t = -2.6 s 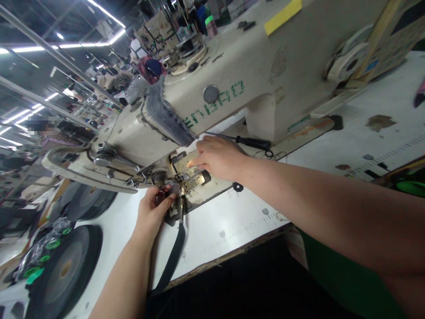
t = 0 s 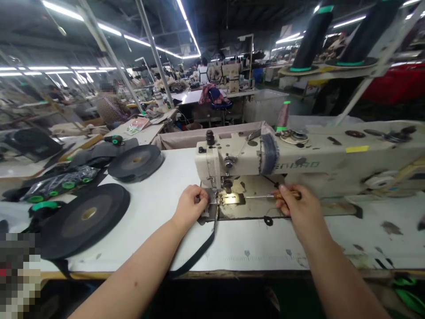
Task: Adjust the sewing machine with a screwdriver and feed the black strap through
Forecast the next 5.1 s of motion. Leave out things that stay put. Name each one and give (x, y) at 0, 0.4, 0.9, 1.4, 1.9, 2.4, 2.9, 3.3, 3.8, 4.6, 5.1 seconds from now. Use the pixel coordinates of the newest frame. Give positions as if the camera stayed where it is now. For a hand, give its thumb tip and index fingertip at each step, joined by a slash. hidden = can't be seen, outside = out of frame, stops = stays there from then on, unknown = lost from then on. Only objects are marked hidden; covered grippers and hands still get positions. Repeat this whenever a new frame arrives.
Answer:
orange-handled screwdriver: (274, 196) (267, 192) (271, 191) (269, 194) (273, 192) (279, 189) (275, 190) (273, 191) stops
black strap: (198, 254) (196, 256) (201, 251) (209, 245) (201, 253) (197, 256) (198, 257) (198, 256) (198, 257) (199, 253) (197, 256)
left hand: (203, 198)/(204, 201) (220, 214)/(207, 219) (218, 218)/(209, 221) (218, 215)/(212, 222) stops
right hand: (279, 184)/(283, 190) (267, 178)/(276, 184) (272, 177)/(279, 185) (267, 180)/(277, 185) (269, 180)/(281, 185) (270, 176)/(283, 183) (266, 177)/(281, 183) (267, 178)/(282, 184) (268, 179)/(284, 186) stops

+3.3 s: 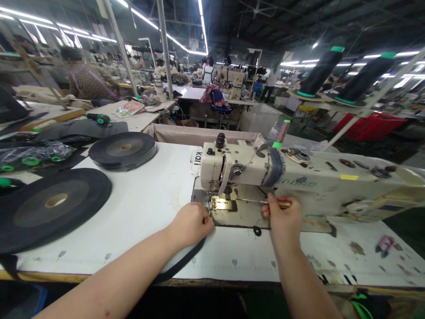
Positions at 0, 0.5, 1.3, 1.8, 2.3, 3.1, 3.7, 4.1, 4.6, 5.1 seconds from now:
orange-handled screwdriver: (268, 203) (267, 205) (264, 205) (266, 205) (270, 204) (260, 206) (276, 204) (280, 223) (278, 220) (276, 223)
black strap: (184, 261) (184, 262) (186, 258) (183, 261) (185, 261) (184, 261) (186, 259) (198, 243) (202, 247) (201, 262)
left hand: (208, 219)/(201, 227) (208, 219)/(201, 226) (207, 219)/(201, 226) (207, 219)/(201, 226) (207, 219)/(202, 226) (208, 219)/(201, 225) (208, 217)/(201, 223) (199, 246)/(197, 240) (202, 251)/(198, 254) (196, 275)/(192, 282)
right hand: (265, 190)/(276, 198) (266, 191)/(277, 199) (267, 193)/(279, 200) (268, 193)/(278, 201) (267, 195)/(278, 202) (264, 195)/(276, 202) (276, 199)/(286, 204) (284, 231)/(286, 227) stops

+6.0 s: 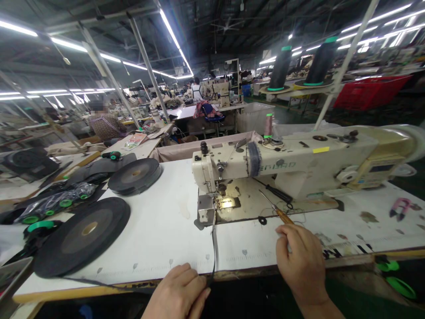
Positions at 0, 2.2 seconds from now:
left hand: (202, 285)/(203, 295) (217, 185)/(212, 182)
right hand: (285, 233)/(279, 230) (195, 301)/(204, 307)

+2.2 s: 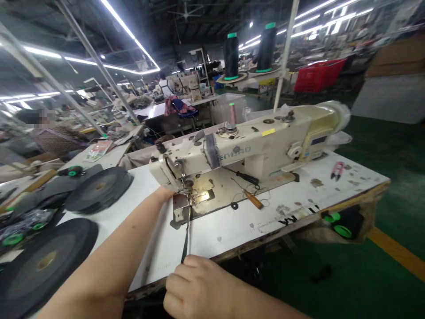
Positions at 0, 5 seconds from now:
black strap: (185, 252) (185, 230)
left hand: (190, 181)/(186, 178) (182, 188)/(179, 182)
right hand: (170, 298)/(180, 300) (181, 258)/(184, 258)

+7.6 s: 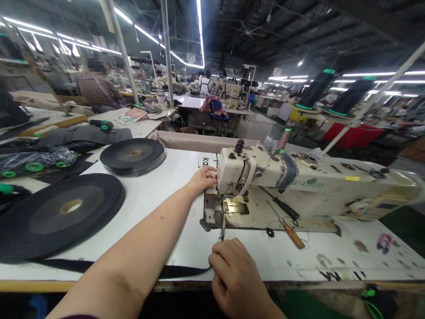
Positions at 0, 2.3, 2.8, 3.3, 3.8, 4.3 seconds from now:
black strap: (196, 270) (221, 228) (220, 229) (217, 229) (190, 268) (192, 268)
left hand: (219, 183)/(217, 172) (219, 192)/(219, 188) (220, 190)/(217, 189) (218, 193)/(218, 190) (217, 184)/(214, 183) (223, 190)/(219, 182)

